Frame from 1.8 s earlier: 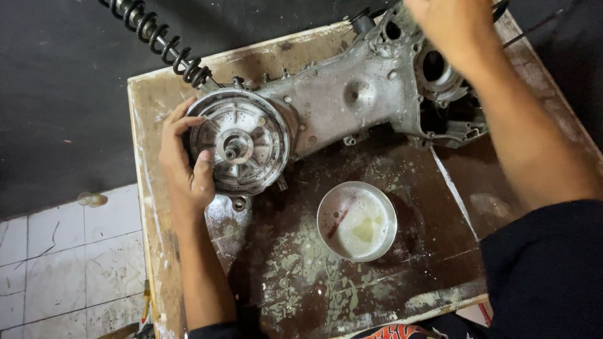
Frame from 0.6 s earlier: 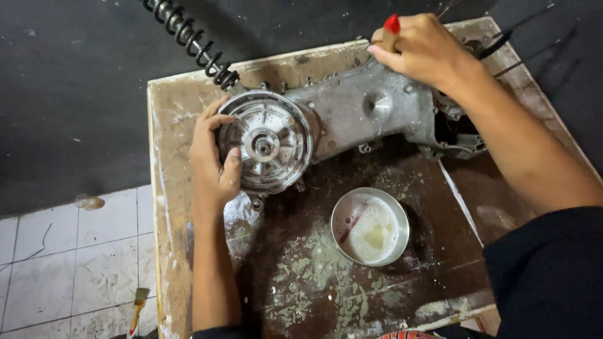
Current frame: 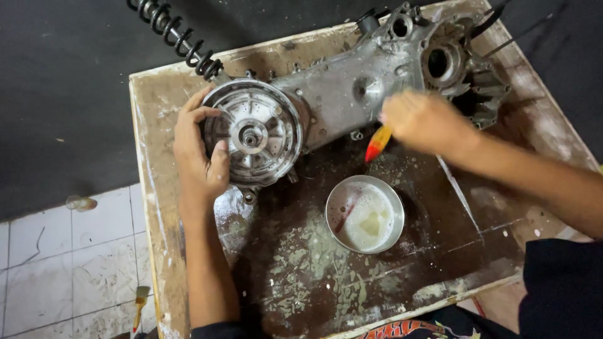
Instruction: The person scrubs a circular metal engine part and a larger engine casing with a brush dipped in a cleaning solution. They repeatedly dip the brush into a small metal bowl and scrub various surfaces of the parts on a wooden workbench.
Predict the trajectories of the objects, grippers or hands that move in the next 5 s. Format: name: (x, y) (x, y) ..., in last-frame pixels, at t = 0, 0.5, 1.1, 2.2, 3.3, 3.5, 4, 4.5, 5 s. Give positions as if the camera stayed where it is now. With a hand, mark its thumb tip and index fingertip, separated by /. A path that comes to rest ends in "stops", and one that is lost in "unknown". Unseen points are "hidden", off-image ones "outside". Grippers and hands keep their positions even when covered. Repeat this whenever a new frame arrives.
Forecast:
yellow paintbrush with red tip: (382, 137) (390, 118) (371, 107) (360, 121) (347, 169) (373, 132) (353, 172) (348, 190) (357, 171)
left hand: (222, 137)/(215, 113) (228, 132)/(219, 112) (234, 138)/(222, 115) (231, 145)/(214, 112) (226, 151)/(212, 113) (226, 148)/(213, 112) (225, 148)/(213, 113) (230, 150)/(216, 115) (232, 149)/(213, 110)
right hand: (383, 109)/(396, 107) (397, 110)/(400, 103) (344, 105)/(347, 103) (325, 123)/(325, 124) (321, 160)/(323, 162) (343, 123)/(343, 128) (317, 162)/(323, 167) (312, 188)/(309, 182) (325, 158)/(323, 159)

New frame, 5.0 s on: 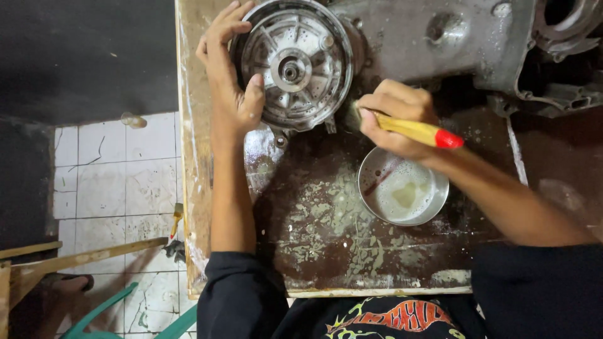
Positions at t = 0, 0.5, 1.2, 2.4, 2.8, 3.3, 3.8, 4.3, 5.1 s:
yellow paintbrush with red tip: (405, 127) (411, 124) (452, 71) (478, 55) (451, 48) (434, 20) (418, 24) outside outside
left hand: (262, 75)/(248, 23) (259, 72)/(235, 22) (263, 75)/(225, 20) (262, 69)/(224, 21) (256, 74)/(219, 22) (252, 74)/(220, 25) (253, 77)/(228, 24) (249, 82)/(230, 31) (251, 81)/(232, 24)
right hand: (370, 105)/(367, 105) (379, 100)/(382, 101) (408, 52)/(412, 59) (500, 21)/(501, 13) (406, 24)/(409, 26) (386, 18)/(388, 21) (362, 40)/(369, 46) outside outside

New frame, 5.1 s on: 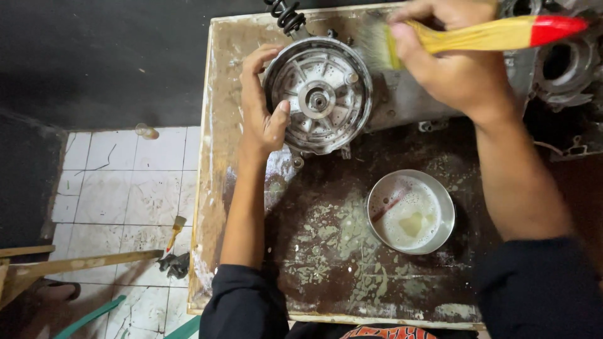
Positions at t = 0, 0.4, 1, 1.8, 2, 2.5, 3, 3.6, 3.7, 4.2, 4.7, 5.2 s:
yellow paintbrush with red tip: (462, 39) (420, 68) (383, 58) (378, 11) (387, 64) (391, 25) (418, 74) (384, 131) (423, 69) (409, 83) (389, 116) (459, 138)
left hand: (286, 101)/(274, 51) (288, 99)/(274, 50) (287, 98)/(273, 52) (283, 96)/(272, 51) (278, 95)/(269, 50) (277, 98)/(271, 50) (275, 102)/(271, 51) (281, 102)/(275, 51) (280, 102)/(275, 50) (275, 103)/(271, 51) (271, 109)/(277, 53) (300, 98)/(292, 51)
right hand: (401, 39)/(395, 35) (385, 73)/(396, 82) (351, 50)/(371, 60) (357, 4)/(357, 31) (358, 45)/(362, 63) (358, 9)/(363, 33) (380, 63)/(381, 85) (350, 111)/(359, 130) (378, 59)/(380, 83) (367, 63)/(368, 71) (348, 101)/(350, 104) (432, 110)/(426, 104)

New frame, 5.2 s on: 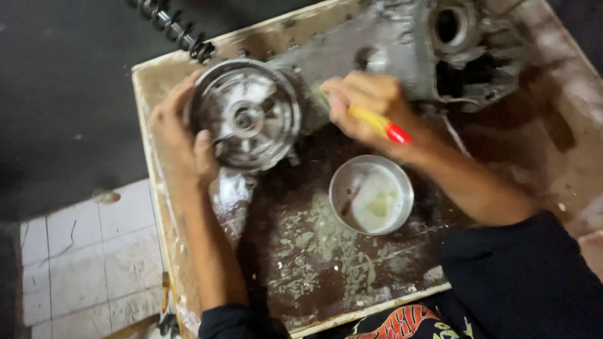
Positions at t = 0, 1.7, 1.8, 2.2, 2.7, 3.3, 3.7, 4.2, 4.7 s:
yellow paintbrush with red tip: (365, 116) (371, 206) (366, 206) (418, 181) (489, 93) (536, 22) (532, 26) outside outside
right hand: (332, 99)/(328, 94) (363, 202)/(367, 184) (360, 196)/(369, 185) (393, 188)/(388, 171) (464, 88)/(470, 71) (502, 8)/(508, 0) (494, 20)/(496, 22) outside unknown

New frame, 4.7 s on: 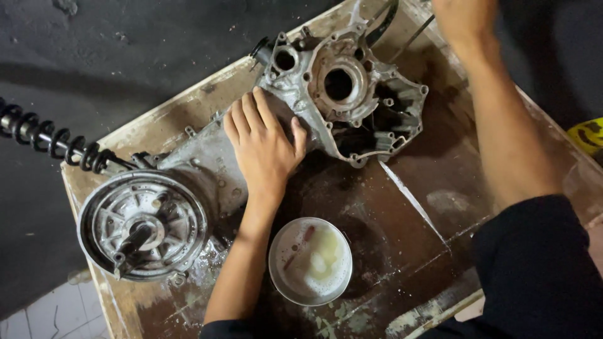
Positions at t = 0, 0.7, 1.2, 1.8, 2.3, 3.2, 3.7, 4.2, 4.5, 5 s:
yellow paintbrush with red tip: (426, 31) (399, 74) (407, 49) (399, 34) (374, 56) (408, 45) (373, 74) (389, 68) (404, 43) (385, 54)

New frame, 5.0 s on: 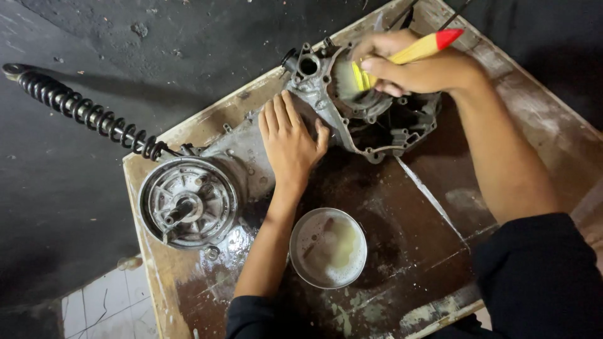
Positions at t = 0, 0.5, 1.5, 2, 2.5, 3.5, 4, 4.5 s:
yellow paintbrush with red tip: (403, 57) (402, 58) (401, 57) (391, 59) (406, 76) (410, 42) (426, 61) (453, 99)
right hand: (363, 70)/(362, 76) (366, 79)/(361, 74) (363, 78)/(360, 69) (357, 75)/(358, 71) (368, 86)/(367, 86) (383, 64)/(383, 54) (397, 62)/(403, 75) (419, 103)/(418, 93)

